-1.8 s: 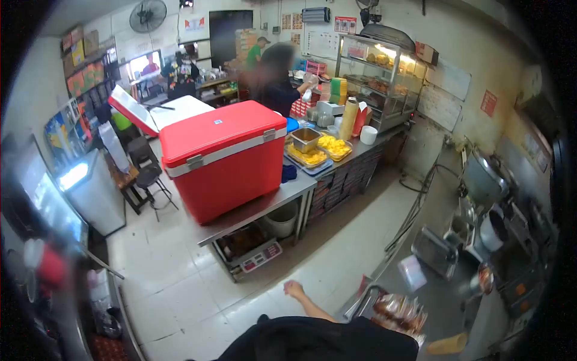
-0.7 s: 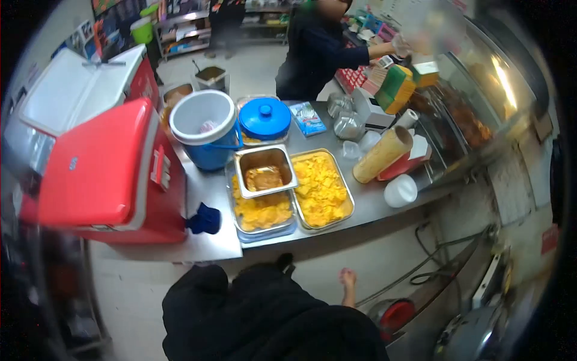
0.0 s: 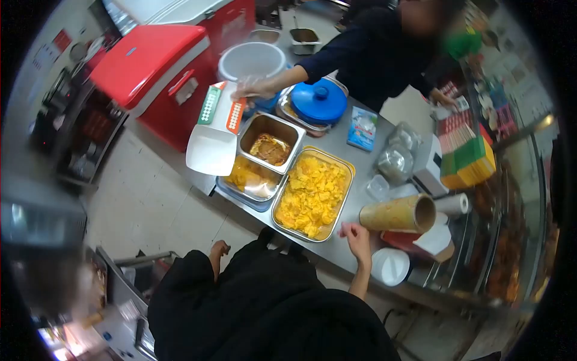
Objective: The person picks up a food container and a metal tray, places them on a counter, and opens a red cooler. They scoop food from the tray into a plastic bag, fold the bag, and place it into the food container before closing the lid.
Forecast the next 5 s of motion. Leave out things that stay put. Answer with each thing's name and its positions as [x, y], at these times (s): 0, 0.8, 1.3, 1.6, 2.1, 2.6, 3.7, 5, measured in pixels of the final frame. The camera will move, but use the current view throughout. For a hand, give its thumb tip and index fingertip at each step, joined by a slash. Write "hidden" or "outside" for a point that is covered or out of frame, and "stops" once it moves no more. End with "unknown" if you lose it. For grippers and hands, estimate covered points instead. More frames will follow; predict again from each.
white paper takeout box with green and orange print: [216, 129] [209, 139] [138, 215] [104, 171] [83, 147] [95, 101] [73, 100] hidden
square steel pan with fried chicken: [270, 143] [272, 139] [238, 136] [143, 108] [96, 64] [76, 67] [88, 83] hidden
left hand: [229, 252]/[225, 252] [198, 156]/[193, 148] [140, 236]/[145, 235] [103, 192]/[109, 191] [78, 163]/[84, 163] [88, 115]/[95, 114] [70, 108]/[69, 112] [219, 32]/[216, 42]
right hand: [343, 227]/[342, 229] [299, 159]/[300, 154] [266, 152]/[267, 156] [168, 93]/[173, 96] [103, 56]/[105, 60] [78, 70]/[79, 74] [94, 81]/[97, 82] outside

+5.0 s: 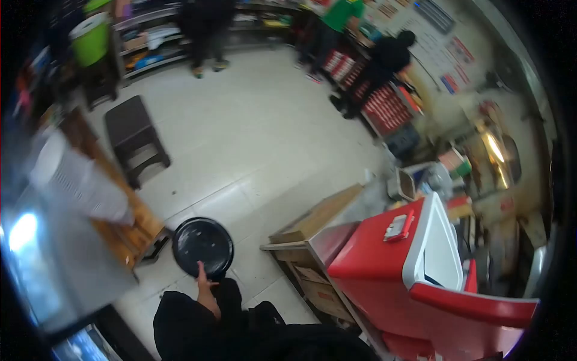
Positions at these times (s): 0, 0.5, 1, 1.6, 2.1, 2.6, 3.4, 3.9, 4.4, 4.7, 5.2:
round black stool: [203, 247] [200, 246] [196, 268] [168, 336] hidden hidden hidden hidden hidden hidden hidden
black long-handled spoon: hidden hidden hidden hidden hidden [396, 189] [396, 189] [400, 195] [405, 197] [404, 199] [401, 202]
red cooler lid with white underside: [473, 305] [461, 348] [474, 316] [490, 293] outside stops
left hand: [199, 262]/[202, 270] [195, 261]/[199, 263] [188, 290]/[189, 288] [176, 344]/[176, 349] [301, 186]/[297, 183] [361, 158]/[358, 160] [403, 173]/[401, 178] [405, 178]/[402, 182] [414, 184]/[412, 185] stops

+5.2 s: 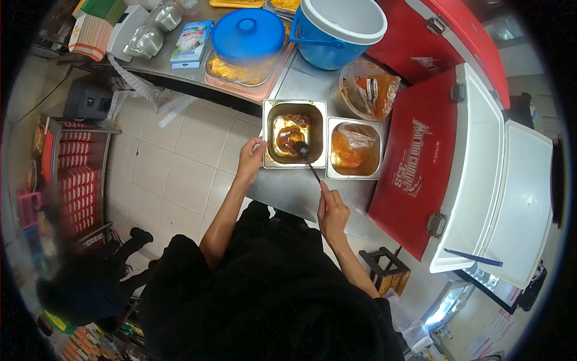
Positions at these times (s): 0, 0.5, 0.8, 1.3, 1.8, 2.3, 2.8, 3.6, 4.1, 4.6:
plastic pouch of brown sauce: [373, 92] [373, 92] [373, 92] [373, 92] [373, 92] [370, 93] [368, 91] [368, 89] [378, 92] [342, 127]
left hand: [266, 142]/[267, 144] [266, 143]/[268, 145] [266, 143]/[268, 144] [314, 78]/[313, 73] [345, 75]/[344, 69] [389, 74]/[390, 70] [349, 94]/[348, 77] [349, 104]/[345, 88] [378, 78]/[367, 76] [347, 116]/[343, 125]
right hand: [324, 196]/[323, 183] [325, 197]/[325, 185] [327, 199]/[327, 186] [332, 191]/[326, 187] [329, 192]/[321, 189] [330, 186]/[321, 181] [332, 184]/[323, 180] [332, 192]/[323, 188] [328, 196]/[322, 191] [315, 176]/[313, 169]

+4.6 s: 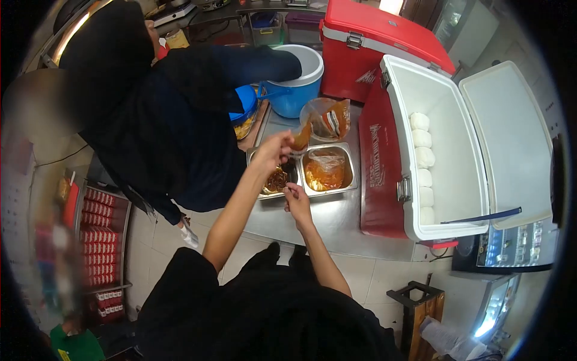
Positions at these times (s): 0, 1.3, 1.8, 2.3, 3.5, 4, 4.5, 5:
black long-handled spoon: [286, 185] [280, 182] [404, 298] [508, 237] [512, 114] [506, 128] stops
plastic pouch of brown sauce: [297, 144] [298, 186] [439, 300] [497, 269] [504, 135] [509, 141] stops
left hand: [290, 131]/[289, 138] [277, 188]/[282, 199] [398, 305]/[395, 308] [505, 248]/[506, 242] [513, 115]/[512, 117] [505, 125]/[504, 128] stops
right hand: [286, 189]/[286, 186] [288, 203]/[279, 198] [443, 306]/[435, 300] [508, 268]/[500, 275] [511, 138]/[505, 130] [511, 135]/[509, 137] stops

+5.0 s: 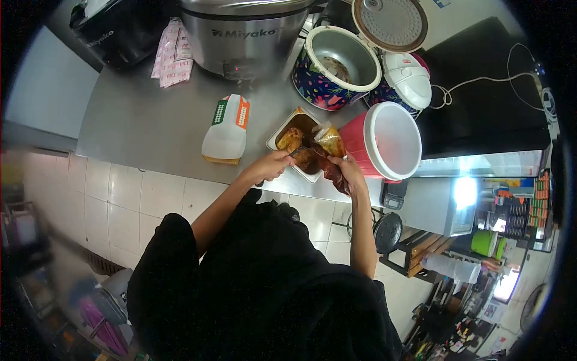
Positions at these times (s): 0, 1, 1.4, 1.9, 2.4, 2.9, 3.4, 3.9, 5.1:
black long-handled spoon: [296, 154] [295, 149] [294, 149] [295, 146] [275, 136] stops
plastic pouch of brown sauce: [332, 157] [329, 168] [328, 167] [328, 171] [328, 148] [350, 135] [481, 250] [469, 300] outside
left hand: [290, 159]/[292, 165] [285, 154]/[285, 159] [286, 152]/[292, 158] [291, 145]/[282, 141] [332, 144]/[330, 137] [345, 131]/[346, 129] [486, 244]/[488, 244] [468, 298]/[469, 301] outside
right hand: [330, 157]/[331, 146] [329, 168]/[331, 158] [329, 163]/[328, 157] [325, 170]/[330, 159] [309, 162]/[336, 148] [342, 203]/[368, 196] [428, 272]/[433, 271] [452, 334]/[453, 335] outside

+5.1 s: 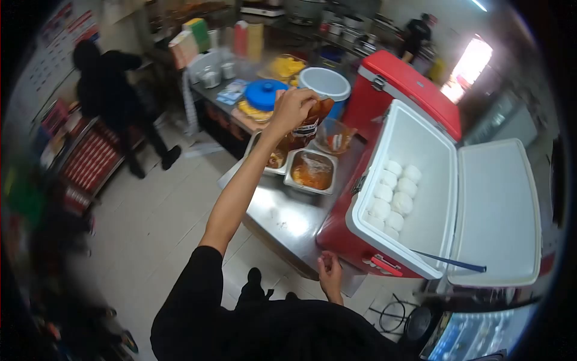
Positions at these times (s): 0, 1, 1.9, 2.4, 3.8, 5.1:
white wrapping paper sheet: hidden [528, 186] [528, 186] [528, 186] [526, 168] [499, 198]
blue plastic rice scoop: hidden hidden hidden [536, 189] [528, 183] [523, 195]
left hand: [315, 104]/[316, 102] [419, 331]/[419, 328] [458, 243]/[453, 244] [498, 200]/[496, 201] [522, 164]/[523, 164] [494, 196]/[494, 196]
right hand: [320, 261]/[325, 255] [376, 339]/[374, 340] [462, 282]/[458, 283] [520, 212]/[518, 212] [527, 188]/[527, 191] [500, 207]/[500, 211]

